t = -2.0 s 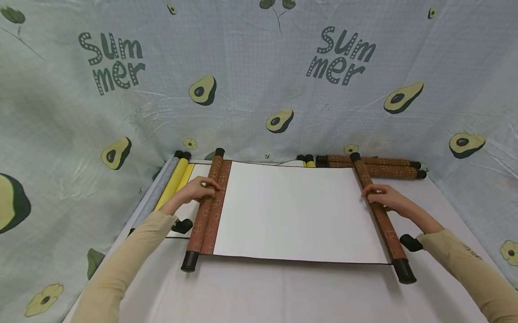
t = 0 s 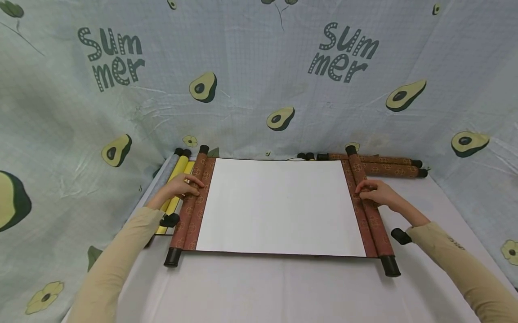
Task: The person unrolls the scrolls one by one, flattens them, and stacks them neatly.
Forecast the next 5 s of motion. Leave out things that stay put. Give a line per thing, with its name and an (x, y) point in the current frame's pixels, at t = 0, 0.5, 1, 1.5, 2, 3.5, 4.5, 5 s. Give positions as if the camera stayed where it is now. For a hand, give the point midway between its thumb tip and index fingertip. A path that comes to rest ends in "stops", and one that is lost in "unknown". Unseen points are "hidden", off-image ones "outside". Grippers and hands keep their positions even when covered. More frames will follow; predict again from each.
brown patterned scroll with white paper: (280, 206) (273, 204) (266, 201) (263, 199) (259, 198) stops
left hand: (197, 189) (194, 185) (183, 178) (181, 181) (181, 182) (179, 179) (183, 177) (208, 168)
right hand: (354, 193) (346, 186) (341, 180) (337, 179) (332, 178) (330, 177) (339, 173) (355, 165)

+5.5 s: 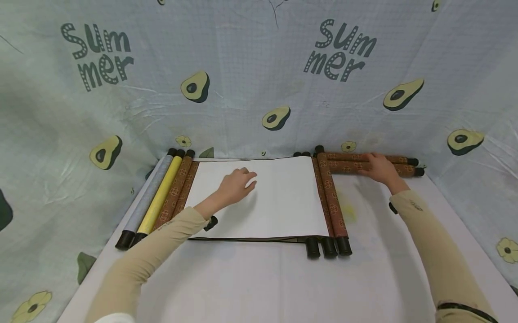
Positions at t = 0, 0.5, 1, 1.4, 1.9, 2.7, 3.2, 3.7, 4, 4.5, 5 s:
brown patterned scroll with white paper: (369, 164) (370, 165) (370, 165) (370, 166) (372, 169) (386, 193) (384, 196) (387, 199) (391, 202) (391, 208) (381, 198)
left hand: (253, 180) (317, 220) (338, 238) unknown
right hand: (356, 165) (348, 165) (338, 164) (342, 165) (344, 167) (360, 177) (378, 193) (389, 206) (391, 209) (387, 213) (377, 204)

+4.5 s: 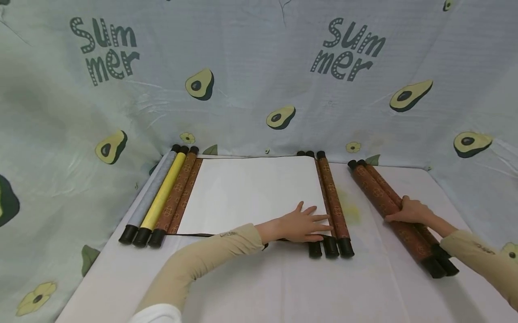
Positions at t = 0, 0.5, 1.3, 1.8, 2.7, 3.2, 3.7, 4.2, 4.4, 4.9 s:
brown patterned scroll with white paper: (395, 209) (386, 200) (360, 196) (353, 196) (332, 198) (324, 199) (319, 199) (315, 202) (315, 200) (310, 202)
left hand: (324, 233) (328, 199) (326, 180) (323, 178) (309, 175) (306, 182) (299, 184) (296, 187) (293, 189) (282, 188)
right hand: (391, 214) (381, 205) (365, 204) (355, 201) (336, 188) (328, 189) (326, 189) (320, 188) (321, 189) (328, 185)

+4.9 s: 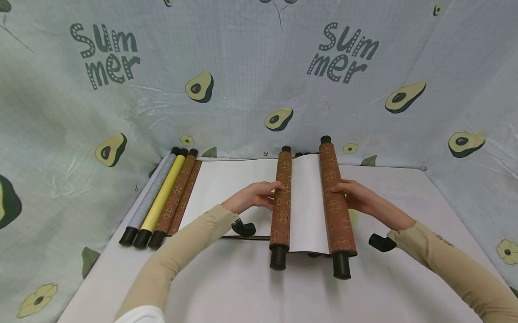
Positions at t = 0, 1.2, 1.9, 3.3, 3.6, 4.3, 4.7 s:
brown patterned scroll with white paper: (308, 202) (307, 203) (305, 205) (299, 206) stops
left hand: (281, 188) (269, 192) (259, 185) (250, 194) (246, 190) (241, 194) (238, 192)
right hand: (326, 185) (334, 185) (342, 184) (343, 192) (346, 193) (356, 191) (359, 190)

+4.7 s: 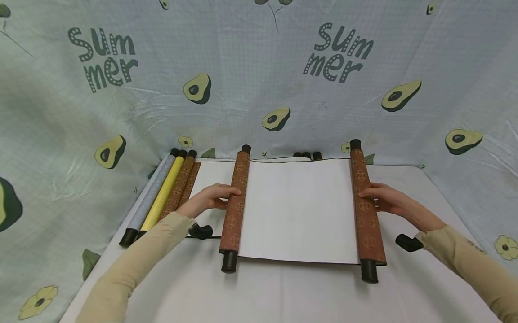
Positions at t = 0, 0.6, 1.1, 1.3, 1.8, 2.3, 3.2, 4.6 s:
left hand: (236, 192) (228, 182) (232, 191) (233, 193) (224, 185) (221, 185) (219, 185) (213, 187)
right hand: (356, 189) (358, 183) (355, 190) (356, 190) (366, 180) (369, 178) (373, 181) (375, 190)

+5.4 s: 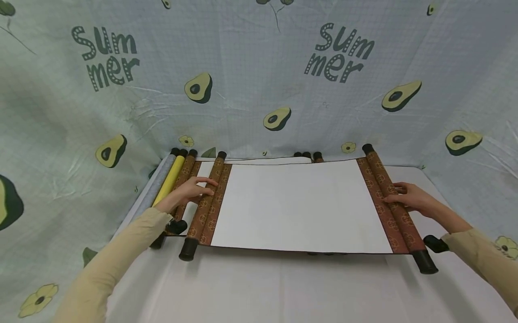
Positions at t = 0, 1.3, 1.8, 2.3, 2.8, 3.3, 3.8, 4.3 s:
brown patterned scroll with white paper: (298, 205) (283, 197) (279, 194) (274, 194) (272, 194) (271, 196) stops
left hand: (211, 188) (198, 188) (194, 184) stops
right hand: (385, 190) (368, 188) (359, 187) (352, 187) (349, 188) (347, 191) stops

